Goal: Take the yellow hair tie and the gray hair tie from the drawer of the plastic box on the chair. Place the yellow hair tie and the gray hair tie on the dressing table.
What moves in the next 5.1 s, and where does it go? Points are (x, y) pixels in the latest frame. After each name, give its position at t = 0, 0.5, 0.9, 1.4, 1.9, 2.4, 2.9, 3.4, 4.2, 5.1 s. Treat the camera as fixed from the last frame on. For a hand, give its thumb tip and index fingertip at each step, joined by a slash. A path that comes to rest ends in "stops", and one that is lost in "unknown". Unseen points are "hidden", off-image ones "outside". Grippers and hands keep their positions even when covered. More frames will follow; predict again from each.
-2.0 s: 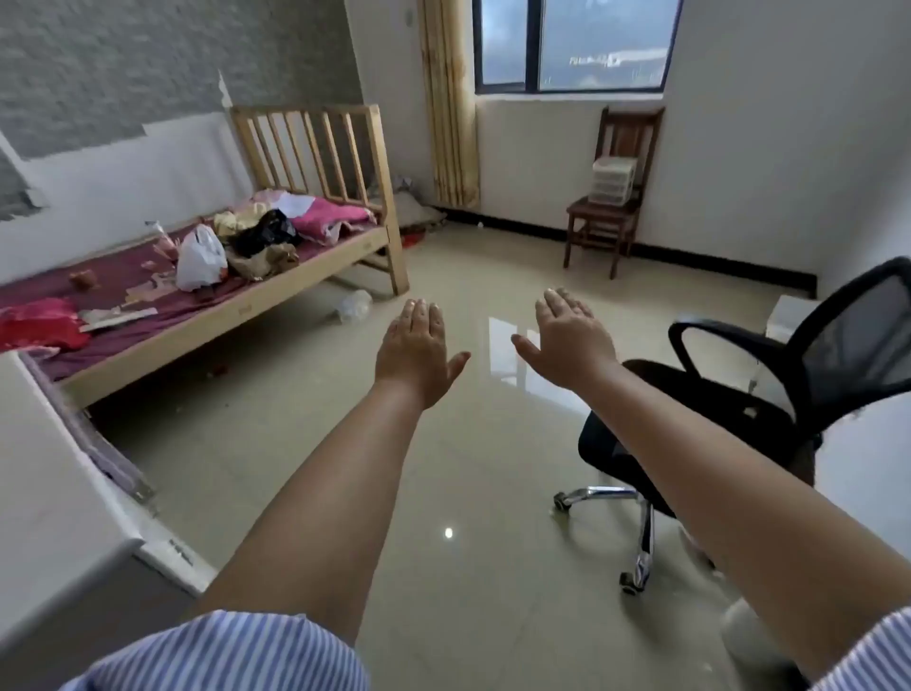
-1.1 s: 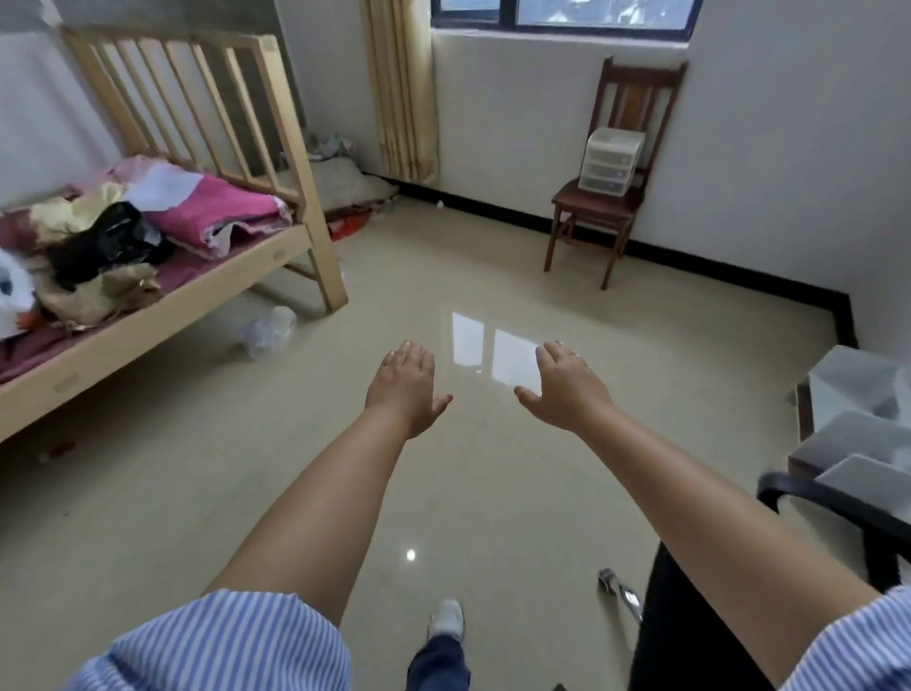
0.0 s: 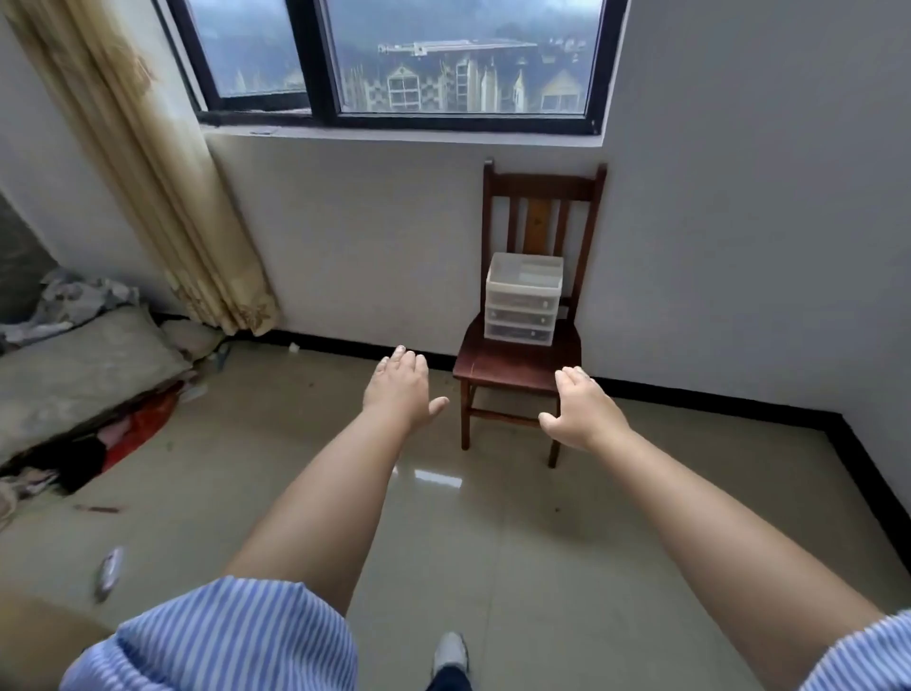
clear plastic drawer: (518, 333) (518, 333) (518, 333) (520, 331) (520, 334) (516, 321) (516, 321) (512, 312) hidden hidden
yellow hair tie: hidden hidden hidden hidden (504, 305) (508, 328) (497, 323) hidden hidden hidden
gray ruffled hair tie: hidden hidden hidden hidden (538, 320) (534, 329) (524, 356) (512, 327) (614, 280) hidden
left hand: (445, 394)/(416, 347) (486, 280)/(474, 260) (493, 288)/(487, 273) (485, 307)/(490, 292) (482, 310)/(491, 305) (497, 330)/(505, 328) (490, 320)/(490, 321) (478, 309)/(478, 311) (596, 262)/(601, 271) unknown
right hand: (541, 415)/(558, 381) (534, 297)/(546, 292) (522, 305)/(532, 311) (519, 318)/(524, 328) (516, 336)/(516, 343) (536, 335)/(536, 333) (524, 353)/(525, 355) (514, 325)/(512, 326) (619, 272)/(622, 277) unknown

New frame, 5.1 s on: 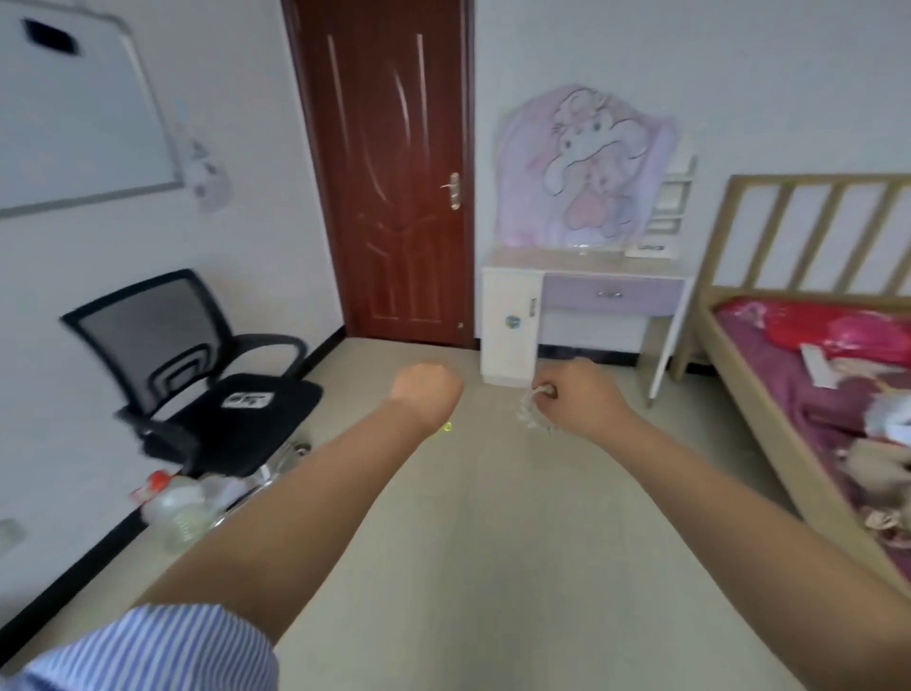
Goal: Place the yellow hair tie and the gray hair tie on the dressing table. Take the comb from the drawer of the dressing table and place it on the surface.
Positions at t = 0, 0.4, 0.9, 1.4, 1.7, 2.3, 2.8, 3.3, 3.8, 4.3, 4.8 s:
yellow hair tie: (447, 426) (553, 295) (579, 245) (532, 240) (521, 244) (505, 257) stops
gray ruffled hair tie: (537, 410) (611, 292) (617, 251) (563, 242) (551, 243) (521, 253) stops
left hand: (429, 395)/(437, 388) (551, 271)/(550, 280) (577, 232)/(580, 235) (530, 230)/(532, 233) (520, 231)/(522, 235) (505, 261)/(505, 262) (540, 274)/(541, 269) (576, 295)/(577, 286) (579, 290)/(576, 290) (576, 300)/(577, 293) (585, 295)/(577, 300)
right hand: (543, 385)/(532, 386) (614, 275)/(611, 279) (624, 239)/(621, 242) (566, 230)/(563, 233) (551, 231)/(549, 235) (523, 261)/(523, 260) (562, 271)/(564, 271) (607, 302)/(609, 296) (612, 311)/(614, 308) (625, 305)/(622, 298) (609, 295)/(619, 300)

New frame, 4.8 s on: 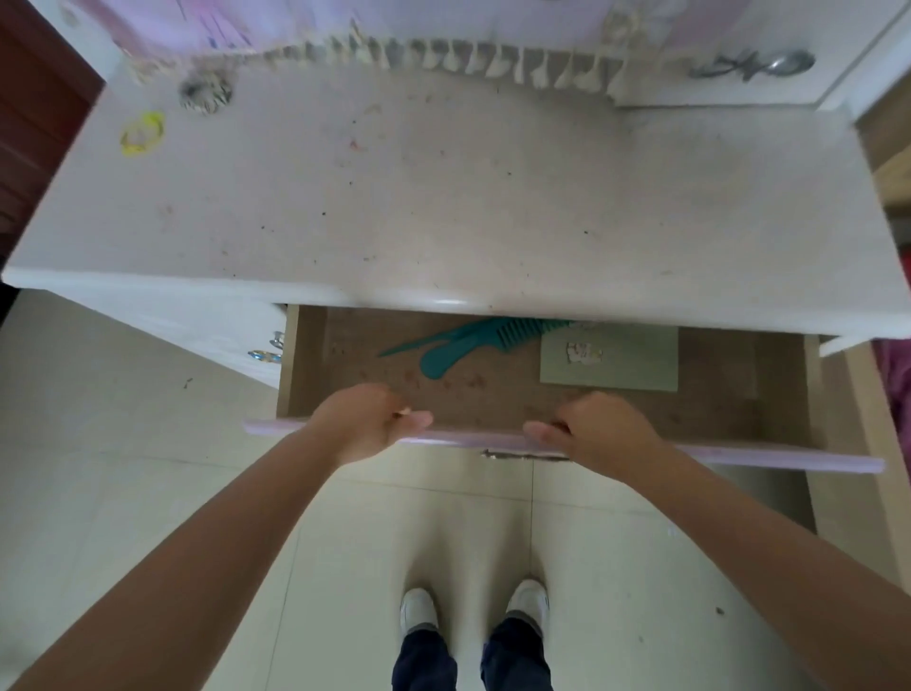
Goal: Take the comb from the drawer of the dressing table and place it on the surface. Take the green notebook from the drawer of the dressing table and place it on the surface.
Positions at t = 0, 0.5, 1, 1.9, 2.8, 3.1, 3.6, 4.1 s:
thin teal tail comb: (447, 335) (459, 336) (296, 338) (303, 168) stops
teal wide-tooth comb: (487, 338) (502, 351) (406, 302) (367, 187) stops
green notebook: (609, 356) (609, 356) (609, 356) (609, 356) (583, 378) (581, 376) (582, 388) (556, 194)
left hand: (422, 415)/(397, 425) (400, 350)/(405, 343) (275, 367)/(285, 370) (280, 250)/(279, 259) (528, 395)/(516, 400) (519, 393)/(511, 395) (532, 420)/(489, 397) (455, 258)/(422, 222)
right hand: (522, 423)/(559, 441) (504, 388)/(507, 365) (468, 354)/(446, 310) (422, 254)/(419, 245) (607, 391)/(618, 394) (621, 388)/(632, 382) (628, 398)/(631, 405) (540, 265)/(536, 245)

